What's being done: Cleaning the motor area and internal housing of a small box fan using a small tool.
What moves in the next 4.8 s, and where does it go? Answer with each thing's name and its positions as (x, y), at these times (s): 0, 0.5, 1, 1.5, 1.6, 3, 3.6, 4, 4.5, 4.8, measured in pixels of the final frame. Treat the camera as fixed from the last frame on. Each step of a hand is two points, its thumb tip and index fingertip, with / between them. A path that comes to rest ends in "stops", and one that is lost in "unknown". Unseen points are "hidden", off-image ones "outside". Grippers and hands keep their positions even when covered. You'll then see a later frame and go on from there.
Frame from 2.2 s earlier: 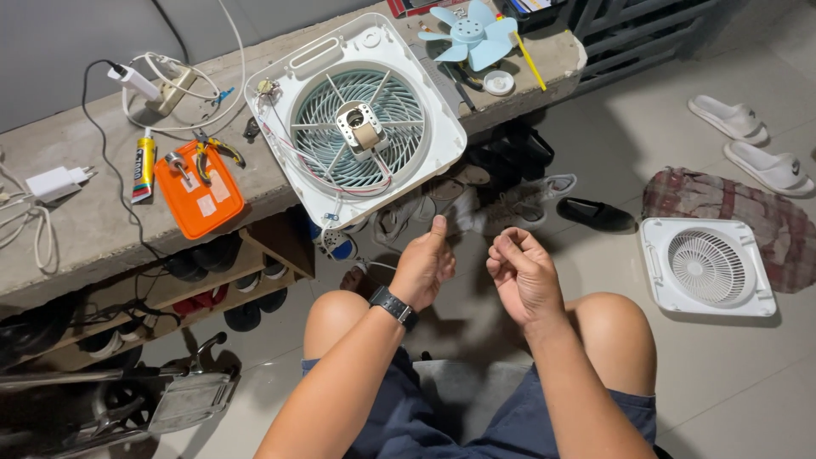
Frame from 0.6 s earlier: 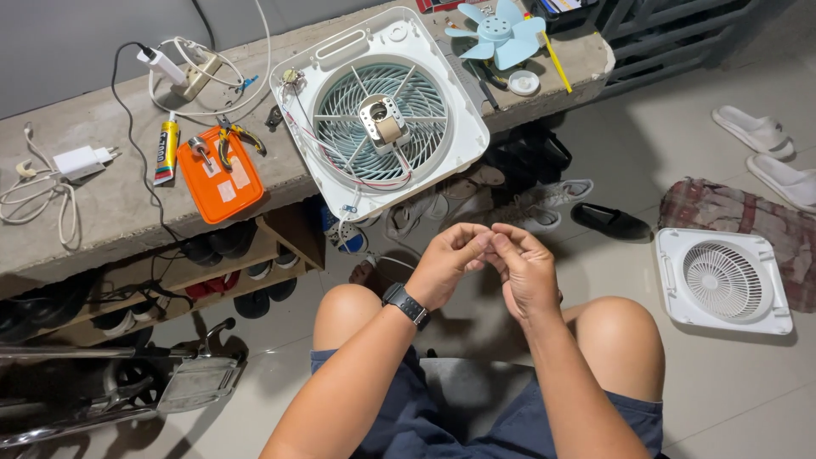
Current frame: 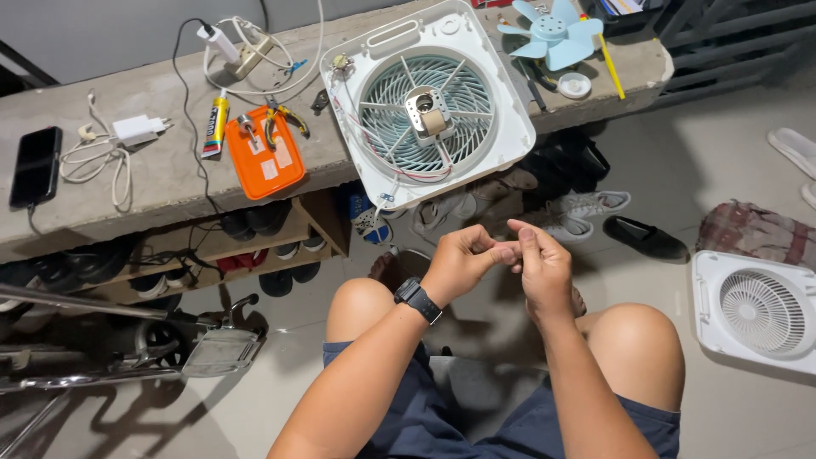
left hand: (508, 250)/(496, 250) (500, 245)/(504, 251) (488, 235)/(489, 250) (489, 228)/(490, 252) (486, 227)/(490, 249) (503, 258)/(494, 244) (499, 254)/(494, 246) (499, 248)/(510, 249) (499, 254)/(489, 245) (499, 252)/(475, 243)
right hand: (525, 227)/(509, 220) (523, 231)/(515, 226) (532, 227)/(521, 268) (523, 227)/(514, 263) (519, 227)/(513, 254) (494, 247)/(507, 233) (490, 252)/(494, 243) (487, 249)/(493, 239) stops

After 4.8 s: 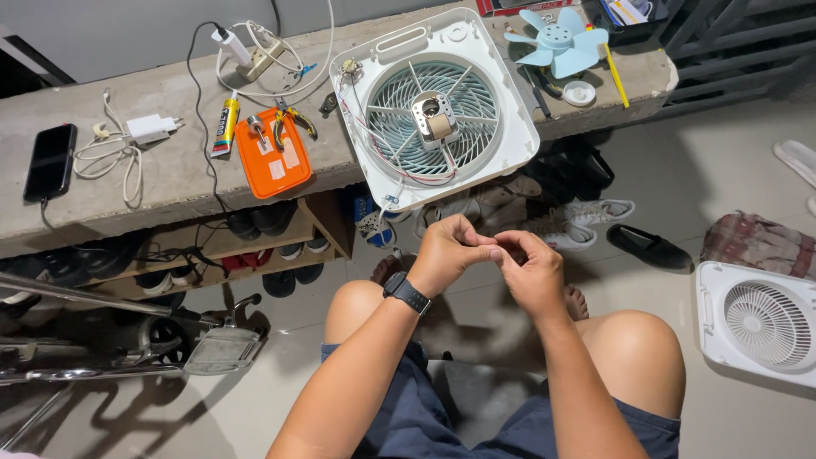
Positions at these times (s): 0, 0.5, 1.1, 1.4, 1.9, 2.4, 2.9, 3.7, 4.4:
left hand: (504, 253)/(480, 245) (494, 239)/(499, 228) (467, 208)/(516, 229) (503, 233)/(530, 231) (528, 260)/(544, 232) (521, 251)/(530, 234) (533, 278)/(544, 258) (443, 208)/(518, 206) (459, 217)/(528, 217)
right hand: (490, 249)/(497, 240) (514, 240)/(511, 239) (525, 232)/(529, 233) (526, 233)/(519, 224) (534, 231)/(520, 224) (539, 230)/(519, 238) (530, 228)/(509, 244) (533, 231)/(529, 223) (544, 230)/(529, 235)

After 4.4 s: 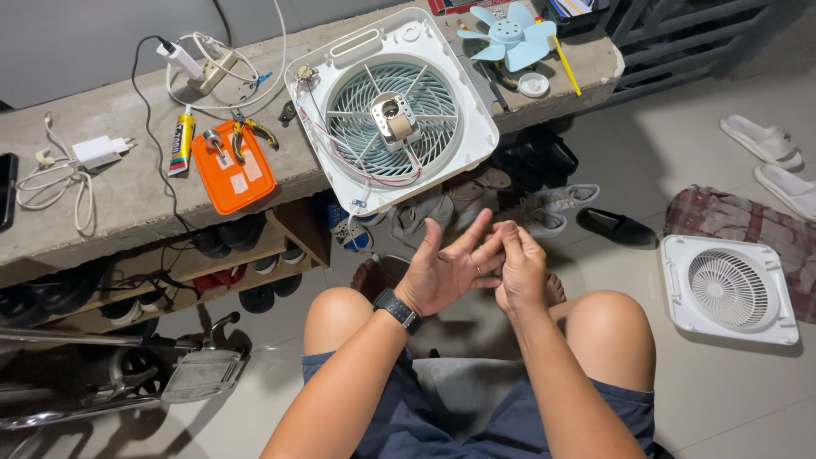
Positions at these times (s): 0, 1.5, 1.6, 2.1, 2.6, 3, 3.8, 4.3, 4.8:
left hand: (424, 218)/(493, 211) (412, 212)/(479, 202) (417, 213)/(480, 206) (418, 216)/(482, 205) (430, 220)/(483, 211) (440, 220)/(481, 214) (475, 232)/(480, 228) (450, 223)/(467, 247) (457, 216)/(471, 231)
right hand: (511, 222)/(497, 228) (498, 232)/(495, 220) (501, 230)/(496, 224) (513, 228)/(496, 231) (517, 226)/(498, 234) (504, 228)/(491, 238) (474, 245)/(484, 230) (430, 286)/(441, 233) (473, 257)/(468, 217)

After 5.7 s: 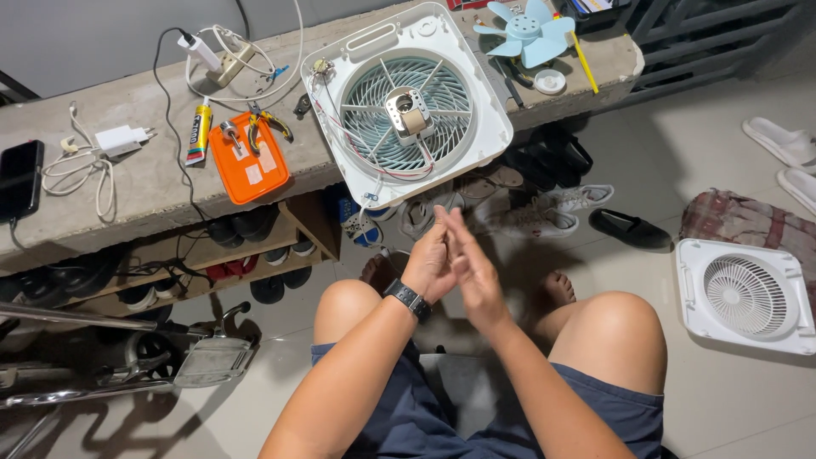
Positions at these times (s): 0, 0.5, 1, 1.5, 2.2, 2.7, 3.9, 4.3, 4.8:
left hand: (442, 208)/(453, 230) (447, 210)/(454, 228) (434, 205)/(458, 233) (436, 200)/(456, 223) (433, 198)/(458, 237) (454, 208)/(474, 219) (464, 217)/(478, 217) (442, 202)/(455, 217) (455, 209)/(464, 230)
right hand: (458, 258)/(442, 214) (476, 235)/(476, 216) (431, 272)/(433, 225) (428, 275)/(436, 223) (474, 251)/(450, 225) (448, 255)/(452, 217) (463, 245)/(458, 224) (454, 251)/(447, 237) (488, 229)/(483, 264)

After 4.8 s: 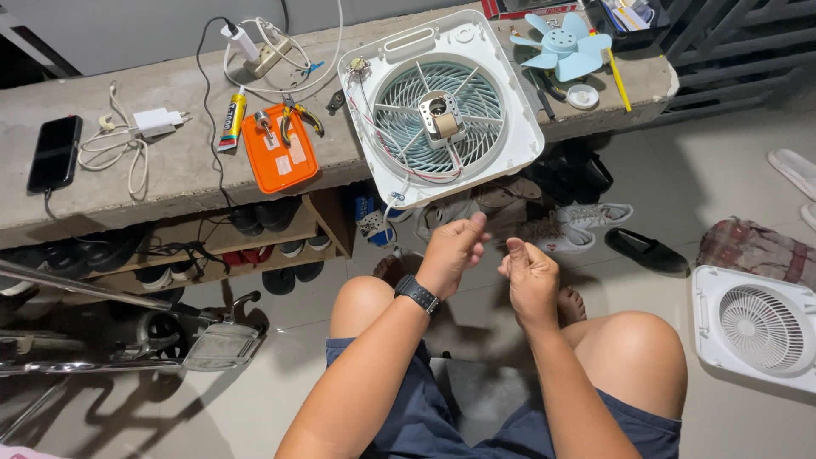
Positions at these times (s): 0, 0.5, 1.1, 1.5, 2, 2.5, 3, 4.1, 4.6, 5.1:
thin yellow tool: (618, 79) (618, 79) (618, 79) (618, 79) (618, 79) (618, 79) (618, 79) (617, 66) (572, 111) (538, 167)
left hand: (481, 213)/(488, 235) (510, 232)/(516, 236) (504, 254)/(492, 247) (504, 263)/(507, 261) (508, 256)/(501, 251) (498, 242)/(480, 237) (454, 231)/(439, 194) (418, 186)/(411, 174) (358, 167)/(341, 165) (393, 148)/(383, 168)
right hand: (514, 235)/(505, 270) (501, 250)/(523, 229) (494, 253)/(503, 241) (492, 263)/(501, 241) (494, 253)/(506, 233) (491, 242)/(506, 225) (466, 238)/(478, 196) (615, 85)/(615, 74) (571, 126)/(572, 117) (544, 180)/(544, 169)

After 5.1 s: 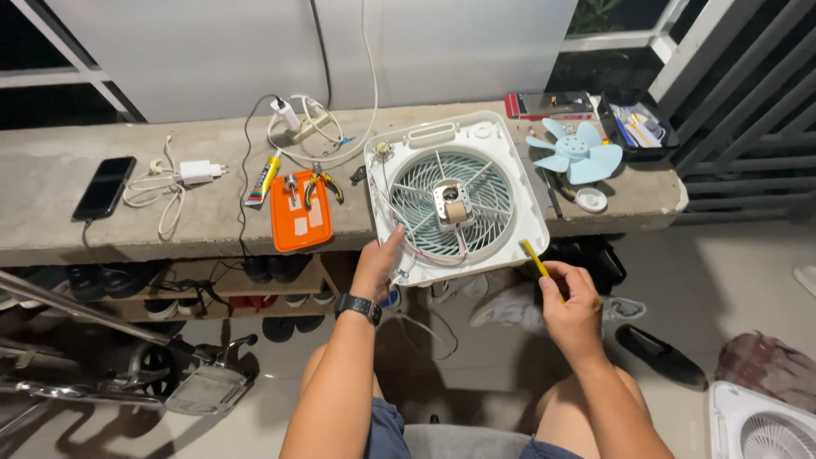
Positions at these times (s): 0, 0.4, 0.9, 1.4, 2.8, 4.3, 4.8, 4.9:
white box fan housing with motor: (454, 199) (454, 201) (454, 200) (454, 199) (533, 285) (520, 335) stops
thin yellow tool: (539, 266) (557, 276) (530, 278) (530, 276) (655, 286) (518, 399) (537, 407) (538, 410)
left hand: (403, 226)/(393, 240) (364, 231)/(380, 251) (372, 239)/(377, 239) (377, 230)/(375, 239) (442, 274)/(442, 286) (455, 274)/(449, 299) stops
right hand: (546, 278)/(547, 267) (562, 290)/(564, 280) (535, 290)/(539, 280) (536, 288)/(538, 277) (642, 285)/(655, 283) (553, 412)/(536, 395) (571, 419)/(554, 409) (571, 426)/(556, 414)

